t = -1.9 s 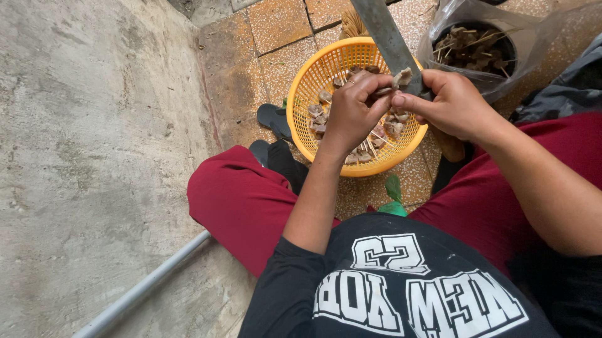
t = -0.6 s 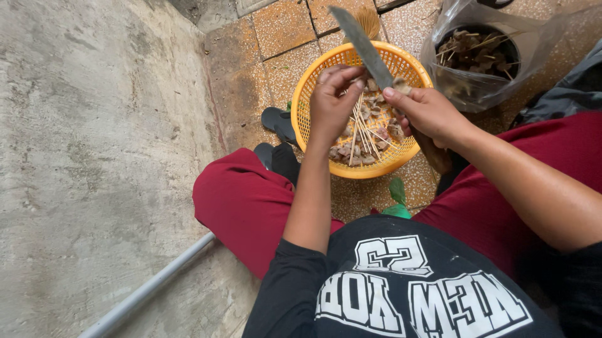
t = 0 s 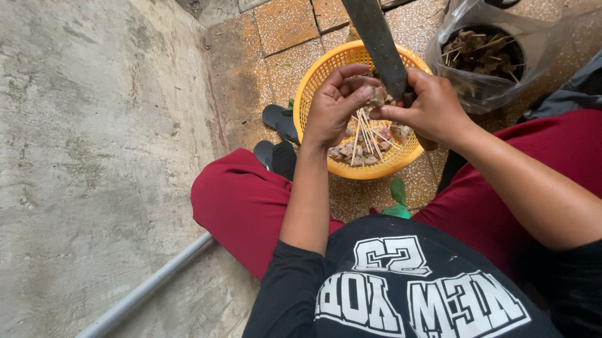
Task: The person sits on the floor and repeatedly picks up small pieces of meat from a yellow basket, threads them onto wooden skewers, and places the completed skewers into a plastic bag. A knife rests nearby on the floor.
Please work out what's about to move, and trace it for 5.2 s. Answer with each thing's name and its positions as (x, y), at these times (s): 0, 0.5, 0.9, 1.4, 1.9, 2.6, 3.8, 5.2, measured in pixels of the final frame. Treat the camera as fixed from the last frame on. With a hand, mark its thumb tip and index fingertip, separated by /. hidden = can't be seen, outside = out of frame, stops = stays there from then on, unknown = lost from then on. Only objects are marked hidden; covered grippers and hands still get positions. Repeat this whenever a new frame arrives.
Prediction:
knife with wooden handle: (392, 71) (402, 66) (402, 61) (398, 67) outside hidden (350, 3) (363, 15)
small piece of meat: (375, 98) (380, 81) (382, 78) (349, 77) (344, 78) (335, 78) (317, 78) (334, 65)
small scrap of meat: (390, 100) (395, 83) (399, 74) hidden hidden hidden hidden hidden
left hand: (366, 91)/(365, 70) (379, 84)/(363, 56) (381, 81)/(358, 67) (344, 82)/(332, 76) (338, 86)/(331, 81) (331, 77)/(327, 71) (312, 79)/(307, 75) (326, 64)/(320, 51)
right hand: (377, 116)/(395, 97) (382, 98)/(392, 88) (389, 89)/(397, 95) (382, 97)/(419, 78) (484, 27)/(495, 7) (466, 49)/(483, 16) (363, 31)/(371, 14) (403, 117)/(388, 95)

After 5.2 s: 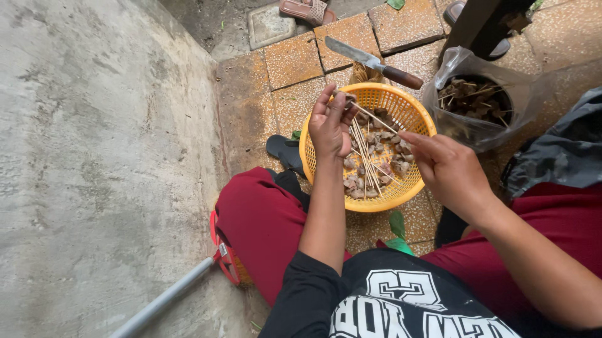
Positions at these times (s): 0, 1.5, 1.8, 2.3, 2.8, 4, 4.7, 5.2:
wooden skewer: (375, 118) (392, 125) (393, 127) (392, 113) (388, 98) (472, 84) (415, 110) (415, 111)
small piece of meat: (346, 100) (364, 102) (367, 104) (399, 118) (401, 107) (485, 102) (441, 124) (437, 124)
left hand: (340, 99)/(334, 86) (361, 108)/(359, 88) (363, 111)/(363, 92) (401, 125)/(404, 112) (401, 112)/(402, 95) (380, 146)/(380, 147) (362, 87)/(370, 75) (361, 87)/(373, 76)
right hand: (415, 154)/(402, 133) (426, 153)/(417, 138) (429, 154)/(419, 139) (431, 141)/(425, 133) (422, 127)/(423, 121) (508, 107)/(505, 105) (460, 129)/(461, 122) (457, 129)/(459, 121)

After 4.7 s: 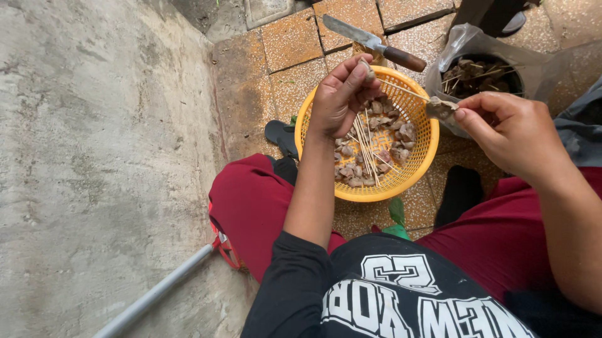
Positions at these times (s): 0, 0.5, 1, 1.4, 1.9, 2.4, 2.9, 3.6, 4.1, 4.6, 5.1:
wooden skewer: (414, 94) (413, 95) (418, 96) (417, 94) (418, 96) (418, 100) (416, 103) (406, 89) (430, 73) (419, 77) (415, 82)
small piece of meat: (440, 109) (437, 109) (433, 108) (434, 106) (431, 109) (430, 111) (429, 115) (426, 107) (448, 84) (443, 89) (438, 91)
small piece of meat: (367, 71) (369, 73) (383, 75) (381, 68) (382, 73) (380, 77) (384, 78) (404, 89) (422, 67) (418, 76) (411, 81)
left hand: (357, 70)/(367, 58) (356, 71)/(369, 58) (372, 75)/(384, 62) (376, 73)/(380, 55) (380, 77)/(381, 63) (381, 80)/(385, 70) (387, 81)/(392, 71) (404, 91)/(409, 87) (363, 91)/(364, 85) (341, 141)/(336, 136) (348, 138)/(347, 138)
right hand: (460, 113)/(462, 106) (457, 114)/(459, 105) (454, 115)/(454, 105) (452, 113)/(453, 106) (449, 115)/(451, 105) (448, 119)/(448, 108) (447, 123)/(436, 132) (442, 115)/(433, 124) (463, 101)/(466, 93) (461, 104)/(470, 100) (456, 105)/(464, 101)

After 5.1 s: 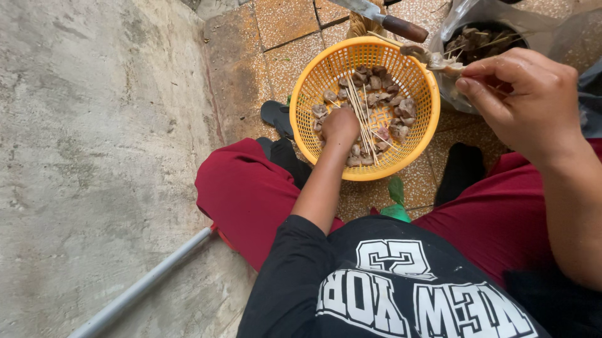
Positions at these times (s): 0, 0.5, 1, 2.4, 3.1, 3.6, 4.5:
wooden skewer: (419, 54) (426, 51) (438, 53) (415, 75) (412, 68) stops
small piece of meat: (444, 64) (445, 60) (457, 64) (438, 86) (435, 80) (433, 85) (435, 79)
small piece of meat: (415, 53) (417, 47) (430, 48) (414, 75) (413, 68) (412, 65) (408, 67)
rounded piece of meat: hidden (406, 102) (406, 73) (364, 38) (369, 33) (380, 30) (376, 33)
left hand: (348, 118)/(347, 118) (414, 111)/(403, 96) (408, 83)/(406, 57) (358, 41)/(355, 21) (363, 37)/(363, 15) (374, 37)/(373, 13) (370, 39)/(367, 11)
right hand: (463, 79)/(472, 74) (464, 78)/(472, 72) (474, 84)/(481, 71) (457, 101)/(458, 91) (454, 96)/(456, 87) (453, 101)/(449, 94) (452, 98)/(446, 93)

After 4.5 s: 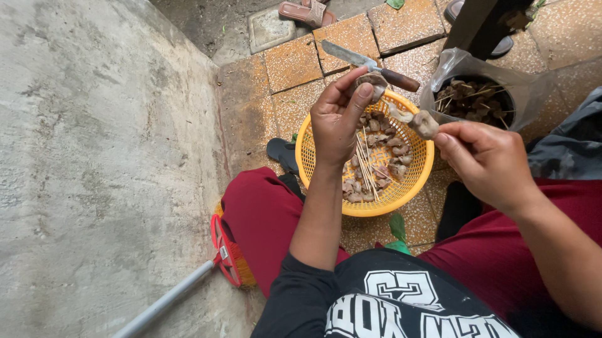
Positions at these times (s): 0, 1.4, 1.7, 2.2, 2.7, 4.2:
wooden skewer: (403, 115) (397, 120) (389, 114) (390, 102) (398, 102) (473, 94)
small piece of meat: (424, 124) (413, 130) (402, 123) (406, 112) (408, 113) hidden
small piece of meat: (400, 114) (389, 114) (379, 107) (384, 94) (386, 88) hidden
rounded piece of meat: (372, 86) (370, 90) (355, 85) (355, 80) (369, 69) hidden
left hand: (366, 91)/(364, 69) (365, 96)/(362, 74) (352, 89)/(343, 70) (386, 105)/(387, 97) (385, 102)/(386, 90) (349, 114)/(345, 108)
right hand: (439, 140)/(435, 136) (435, 138)/(422, 143) (422, 143)/(424, 129) (430, 130)/(431, 120) (428, 137)/(425, 133) (501, 83)/(502, 75)

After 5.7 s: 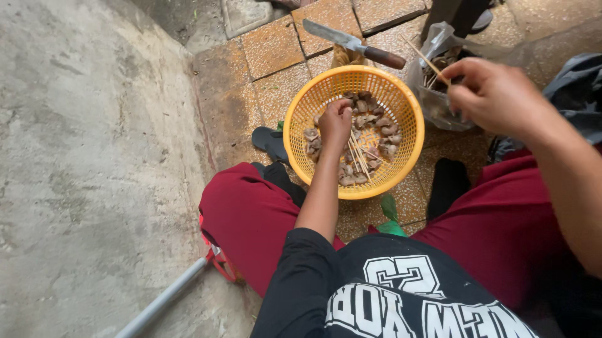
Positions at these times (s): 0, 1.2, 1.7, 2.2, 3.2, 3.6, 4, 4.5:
wooden skewer: (430, 64) (406, 98) (409, 92) (406, 92) (404, 100) stops
dark piece of meat: hidden (365, 82) (366, 79) (366, 78) (369, 78) (371, 79) (375, 80) (385, 84)
left hand: (348, 110)/(347, 102) (363, 84)/(360, 75) (366, 81)/(367, 65) (371, 83)/(369, 62) (368, 83)/(370, 60) (370, 85)/(375, 64) (375, 86)/(381, 71) (385, 89)/(392, 78)
right hand: (452, 91)/(446, 82) (444, 123)/(435, 108) (445, 119)/(435, 102) (444, 117)/(435, 100) (440, 128)/(430, 108) stops

